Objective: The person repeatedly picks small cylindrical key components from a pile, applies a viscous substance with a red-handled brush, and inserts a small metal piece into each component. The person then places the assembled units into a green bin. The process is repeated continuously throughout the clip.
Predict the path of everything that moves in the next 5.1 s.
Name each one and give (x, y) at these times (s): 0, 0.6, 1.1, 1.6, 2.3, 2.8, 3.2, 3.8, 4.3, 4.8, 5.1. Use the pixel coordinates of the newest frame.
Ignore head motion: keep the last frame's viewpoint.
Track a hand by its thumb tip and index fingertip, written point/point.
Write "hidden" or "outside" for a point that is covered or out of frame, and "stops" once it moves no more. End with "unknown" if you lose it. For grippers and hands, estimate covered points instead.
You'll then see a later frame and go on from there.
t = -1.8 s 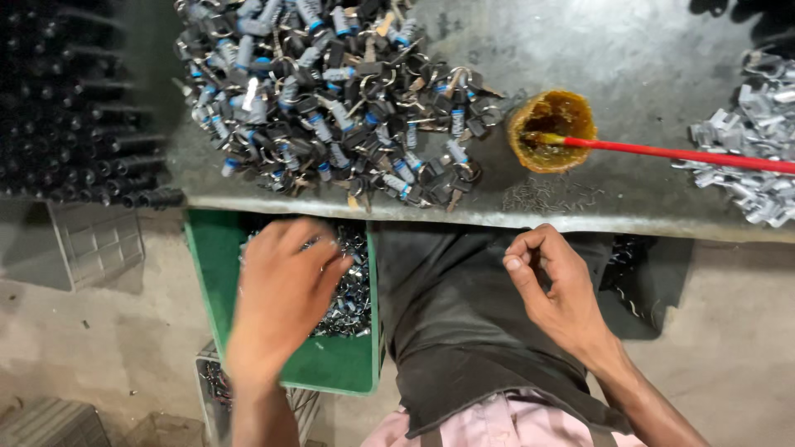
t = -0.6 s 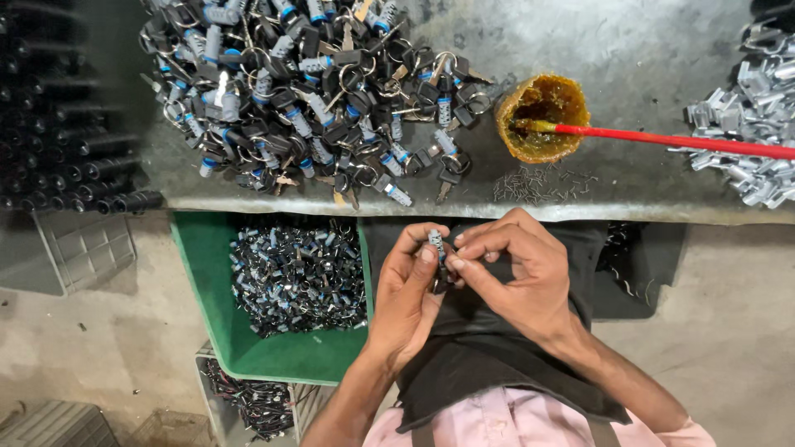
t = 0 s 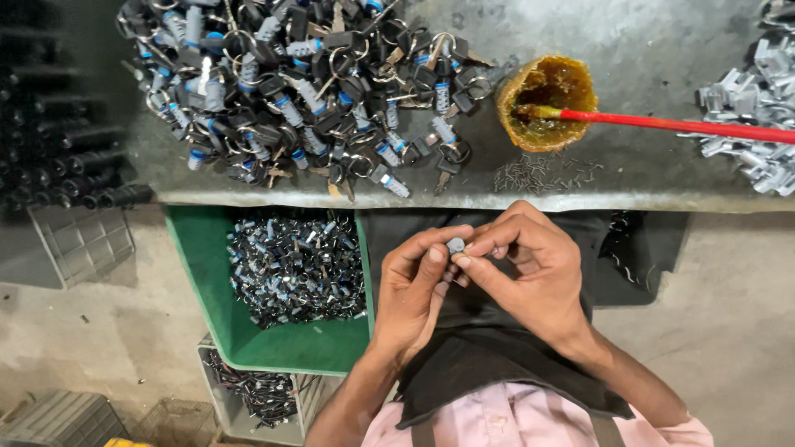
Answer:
red-handled brush: (661, 124) (725, 139) (731, 166) (710, 90) (710, 90) (710, 90) (710, 90) (735, 134) (722, 182) (721, 94) (721, 94)
grey lock cylinder with keys: (455, 247) (503, 181) (511, 190) hidden hidden hidden hidden hidden hidden hidden hidden
grey lock cylinder with keys: (390, 181) (390, 181) (390, 181) (407, 185) (434, 238) (471, 240) (480, 246) (484, 230) (518, 165) hidden hidden
left hand: (441, 250)/(463, 234) (487, 194)/(492, 182) (483, 183)/(508, 173) (377, 203)/(393, 185) (424, 235)/(437, 228) (462, 255)/(472, 224) (470, 258)/(481, 235) (467, 239)/(470, 222) (486, 183)/(507, 174) (319, 313)/(320, 301) (463, 134)/(425, 143)
right hand: (466, 260)/(472, 250) (676, 144)/(705, 122) (711, 154)/(708, 146) (476, 220)/(476, 184) (504, 250)/(508, 241) (488, 258)/(498, 247) (501, 257)/(510, 245) (731, 138)/(748, 113) (785, 193)/(773, 191) (589, 181)/(593, 156) (551, 171)/(568, 148)

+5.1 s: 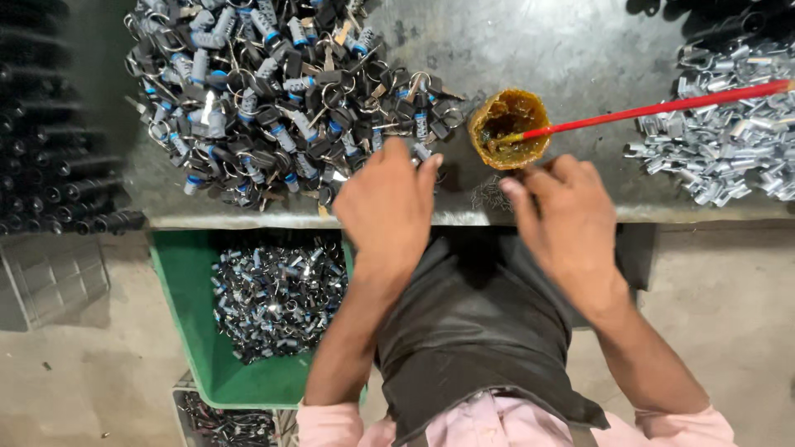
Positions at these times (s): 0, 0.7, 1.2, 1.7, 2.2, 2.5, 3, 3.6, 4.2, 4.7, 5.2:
red-handled brush: (643, 112) (643, 112) (643, 112) (643, 112) (643, 112) (643, 112) (638, 187) (631, 119) stops
grey lock cylinder with keys: (422, 153) (385, 252) (424, 244) (437, 235) (459, 238) (452, 226) (468, 180) hidden hidden hidden hidden
grey lock cylinder with keys: (421, 125) (421, 125) (421, 125) (421, 125) (421, 125) (421, 125) (421, 125) (421, 125) (347, 215) (453, 247) (461, 252)
left hand: (429, 163)/(397, 171) (415, 257)/(413, 253) (445, 242)/(440, 246) (433, 246)/(439, 223) (450, 250)/(462, 229) (435, 251)/(440, 232) (445, 199)/(459, 193) (414, 208)/(384, 207) (360, 215)/(346, 196) (448, 261)/(459, 237) (449, 259)/(468, 244)
right hand: (506, 191)/(519, 172) (458, 259)/(456, 248) (461, 253)/(465, 243) (465, 247)/(474, 238) (472, 252)/(487, 234) (573, 173)/(611, 121) (658, 175)/(650, 171) (449, 247)/(443, 211) (473, 253)/(470, 245) (472, 257)/(477, 246) (472, 265)/(481, 256)

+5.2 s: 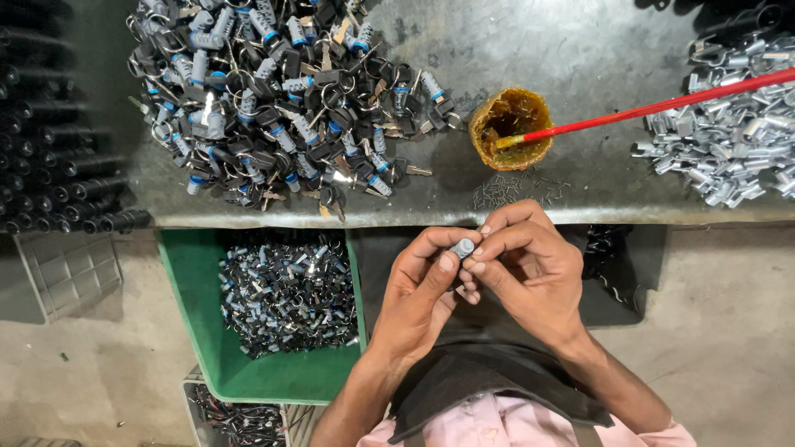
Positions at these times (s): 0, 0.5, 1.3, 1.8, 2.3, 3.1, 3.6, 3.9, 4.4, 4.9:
red-handled brush: (646, 109) (646, 109) (654, 177) (654, 185) (644, 158) stops
grey lock cylinder with keys: (462, 250) (463, 254) (445, 239) (472, 187) hidden hidden hidden hidden hidden hidden
grey lock cylinder with keys: (432, 86) (432, 86) (432, 86) (432, 86) (432, 86) (384, 153) (376, 203) (407, 291) (443, 278) (491, 283)
left hand: (450, 257)/(470, 241) (454, 262)/(472, 241) (431, 246)/(436, 230) (451, 195)/(472, 188) (343, 271)/(348, 252) (390, 164)/(404, 153) (393, 196)/(394, 185) (421, 295)/(423, 282) (442, 289)/(458, 276) (489, 303)/(499, 274)
right hand: (473, 262)/(482, 253) (478, 266)/(488, 258) (632, 152)/(635, 150) (672, 171)/(671, 167) (545, 189)/(539, 164) (462, 251)/(459, 236) (486, 274)/(483, 269) (497, 265)/(485, 266) outside outside

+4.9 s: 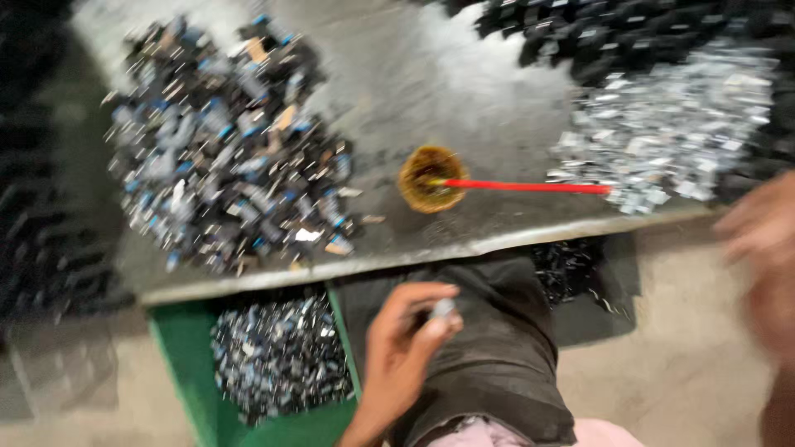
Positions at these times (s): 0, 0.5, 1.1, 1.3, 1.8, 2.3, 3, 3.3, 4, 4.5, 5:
red-handled brush: (519, 187) (519, 187) (519, 187) (529, 185) (553, 195) (545, 190) stops
grey lock cylinder with keys: (441, 309) (414, 295) (421, 294) (406, 242) (413, 230) hidden hidden hidden hidden hidden hidden
grey lock cylinder with keys: (338, 248) (338, 248) (338, 248) (338, 248) (338, 248) (338, 248) (322, 286) (386, 294) (403, 291) (409, 297) (421, 303)
left hand: (441, 327)/(446, 301) (407, 308)/(414, 289) (411, 306)/(420, 285) (393, 254)/(399, 243) (395, 239)/(412, 227) (321, 300)/(320, 280) (301, 289)/(331, 285) (376, 297)/(386, 291) (388, 304)/(401, 286) (391, 305)/(408, 289) (402, 304)/(422, 291)
right hand: (700, 257)/(716, 246) (425, 305)/(430, 293) (472, 267)/(497, 202) (521, 187)/(527, 177) (557, 187)/(557, 189) (458, 233)/(457, 212) (421, 275)/(405, 258) (432, 288)/(426, 278) (416, 297)/(416, 288) (428, 300)/(428, 290) (429, 308)/(441, 277)

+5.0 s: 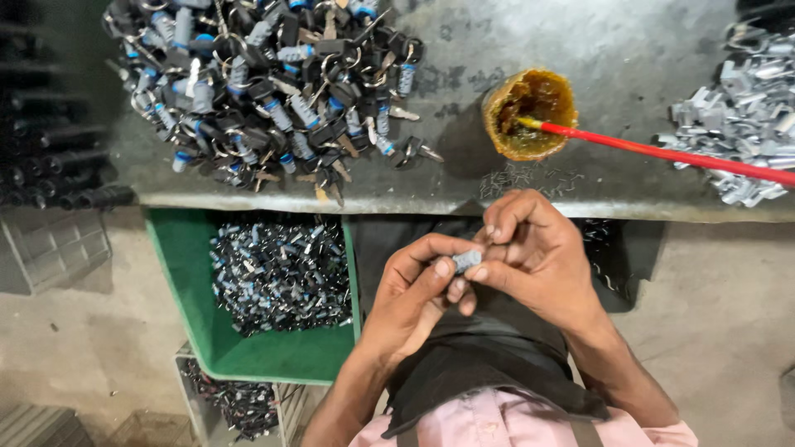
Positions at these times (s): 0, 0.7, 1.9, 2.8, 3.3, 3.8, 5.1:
red-handled brush: (658, 153) (683, 159) (663, 137) (663, 137) (663, 137) (663, 137) (671, 155)
grey lock cylinder with keys: (466, 261) (489, 158) hidden hidden hidden hidden hidden
grey lock cylinder with keys: hidden hidden (335, 159) (335, 159) (330, 201) (414, 258) (462, 222)
black-headed keys on a ring: hidden hidden (382, 181) (468, 268) hidden hidden hidden
left hand: (450, 262)/(473, 249) (465, 173)/(481, 163) (390, 208)/(371, 174) (348, 183)/(334, 165) (332, 192)/(335, 188) (411, 263)/(420, 241) (447, 235)/(451, 216)
right hand: (479, 271)/(505, 239) (741, 160)/(729, 160) (459, 224)/(476, 175) (487, 264)/(483, 264) unknown

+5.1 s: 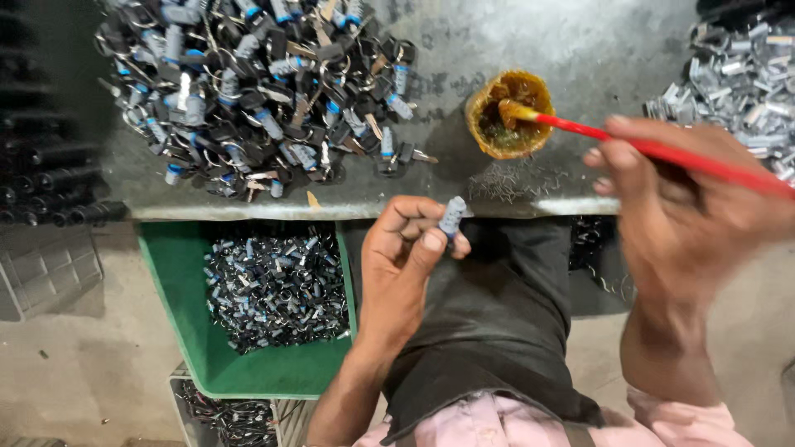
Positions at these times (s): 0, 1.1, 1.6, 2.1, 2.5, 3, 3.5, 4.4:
red-handled brush: (648, 148) (637, 125) (637, 125) (637, 125) (637, 125) (637, 125) (637, 125) (637, 139)
grey lock cylinder with keys: (386, 142) (386, 142) (397, 158) (390, 198) (393, 216) (411, 204) (424, 228) (453, 176)
left hand: (438, 232)/(441, 214) (331, 271)/(322, 259) (396, 171)/(385, 163) (383, 210)/(400, 193) (405, 214)/(409, 199) (410, 216)/(419, 194) (405, 226)/(428, 212) (437, 185)/(449, 171)
right hand: (620, 131)/(621, 119) (493, 224)/(488, 191) (466, 217)/(454, 187) (457, 213)/(456, 199) (450, 208)/(451, 191) (481, 187)/(484, 190) (442, 237)/(450, 227) (626, 145)/(634, 130)

